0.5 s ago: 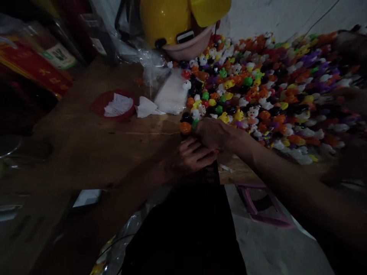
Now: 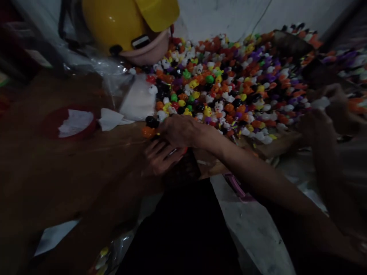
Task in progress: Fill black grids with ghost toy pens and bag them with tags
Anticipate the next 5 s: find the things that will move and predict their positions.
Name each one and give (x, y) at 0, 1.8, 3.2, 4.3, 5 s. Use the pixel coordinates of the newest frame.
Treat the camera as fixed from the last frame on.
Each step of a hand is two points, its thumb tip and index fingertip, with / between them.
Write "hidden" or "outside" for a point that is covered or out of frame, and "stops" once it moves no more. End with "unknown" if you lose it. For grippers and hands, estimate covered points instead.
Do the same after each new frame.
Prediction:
black grid tray: (183, 170) (183, 170) (183, 170) (182, 162) (184, 156)
black-headed toy pen: hidden (205, 119) hidden (193, 129) (193, 129)
orange pumpkin pen: hidden (249, 157) hidden (247, 155) (229, 144)
left hand: (182, 154)/(185, 151) (153, 133)/(162, 130) (173, 131)/(176, 130) (190, 189)/(194, 172) (196, 176)/(195, 159)
right hand: (168, 130)/(164, 129) (211, 118)/(205, 117) unknown

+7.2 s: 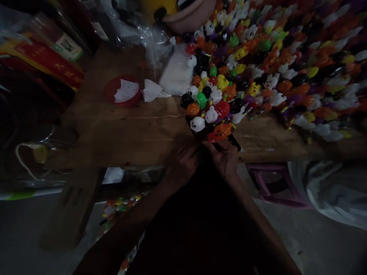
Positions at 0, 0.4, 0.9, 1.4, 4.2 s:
black grid tray: (217, 139) (213, 139) (212, 137) (208, 138) (218, 143)
orange pumpkin pen: (222, 131) (217, 130) (212, 129) (216, 136) (207, 141)
orange pumpkin pen: hidden hidden hidden (242, 155) (294, 186)
left hand: (200, 157)/(205, 149) (199, 156)/(204, 152) (200, 154)/(204, 152) (201, 153)/(204, 151) (204, 146)/(201, 143)
right hand: (204, 139)/(202, 143) (201, 138)/(206, 142) (199, 138)/(205, 143) (206, 142)/(209, 146) (277, 198)/(272, 194)

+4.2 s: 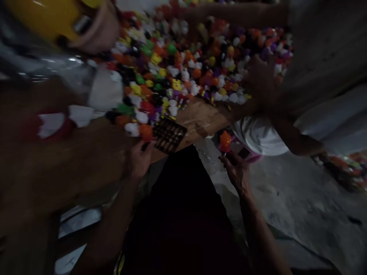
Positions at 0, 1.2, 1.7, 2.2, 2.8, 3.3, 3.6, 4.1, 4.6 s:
orange pumpkin pen: (225, 141) (172, 126) (182, 121) (184, 118) (156, 131) hidden hidden hidden hidden
left hand: (153, 141)/(152, 141) (156, 141)/(154, 142) (157, 142)/(158, 142) (156, 142)/(155, 143) (155, 143)/(153, 142) (149, 142)/(146, 140) (137, 133)/(131, 120) (146, 124)/(149, 119) (139, 121)/(148, 109)
right hand: (219, 155)/(220, 155) (173, 130)/(172, 129) (175, 131)/(177, 130) (179, 126)/(180, 127) (166, 132)/(166, 134) (147, 127)/(149, 130) (146, 129)/(146, 131) (185, 99)/(192, 106) unknown

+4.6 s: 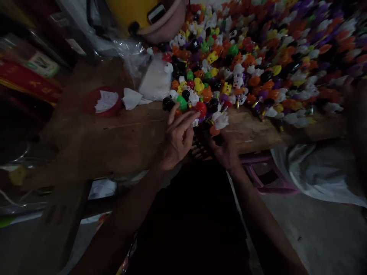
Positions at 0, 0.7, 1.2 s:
white ghost pen with orange body: hidden (210, 127) (202, 129)
left hand: (189, 124)/(200, 114) (187, 125)/(200, 109) (189, 124)/(198, 105)

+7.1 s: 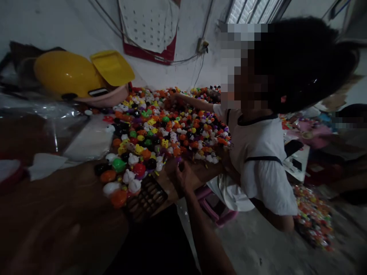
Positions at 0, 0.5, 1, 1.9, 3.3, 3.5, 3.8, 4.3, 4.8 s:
black grid tray: (144, 200) (144, 200) (144, 200) (136, 199) (141, 197) stops
pumpkin pen with purple body: (178, 154) (176, 154) (183, 151) (152, 170) (147, 183) (145, 182) (141, 183) hidden hidden
right hand: (176, 166)/(176, 166) (177, 166)/(176, 167) (177, 163)/(178, 163) (141, 181)/(144, 186) (160, 190)/(156, 193) (151, 180)/(155, 185) (138, 176)/(142, 178) (140, 183)/(134, 180) (140, 186)/(134, 188)

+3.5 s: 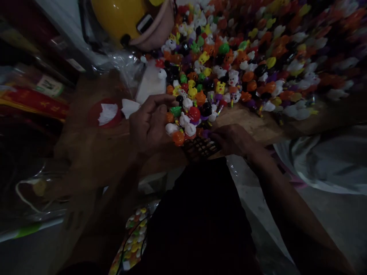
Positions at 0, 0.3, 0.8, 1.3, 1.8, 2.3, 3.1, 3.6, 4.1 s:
white ghost pen with red body: hidden hidden hidden hidden hidden hidden (228, 97) (226, 125) (217, 123)
left hand: (166, 104)/(175, 98) (176, 111)/(185, 107) (196, 128)/(200, 115) (195, 124)/(196, 121) (194, 124)/(196, 123) (193, 121)/(196, 120) (194, 121)/(200, 121) (194, 121)/(199, 121) (193, 117)/(200, 119)
right hand: (208, 131)/(212, 137) (196, 124)/(199, 128) (197, 133)/(192, 129) (198, 136)/(192, 137) (216, 120)/(211, 121) (199, 129)/(195, 130) (223, 107)/(224, 111) (234, 136)/(231, 131) (208, 136)/(207, 135)

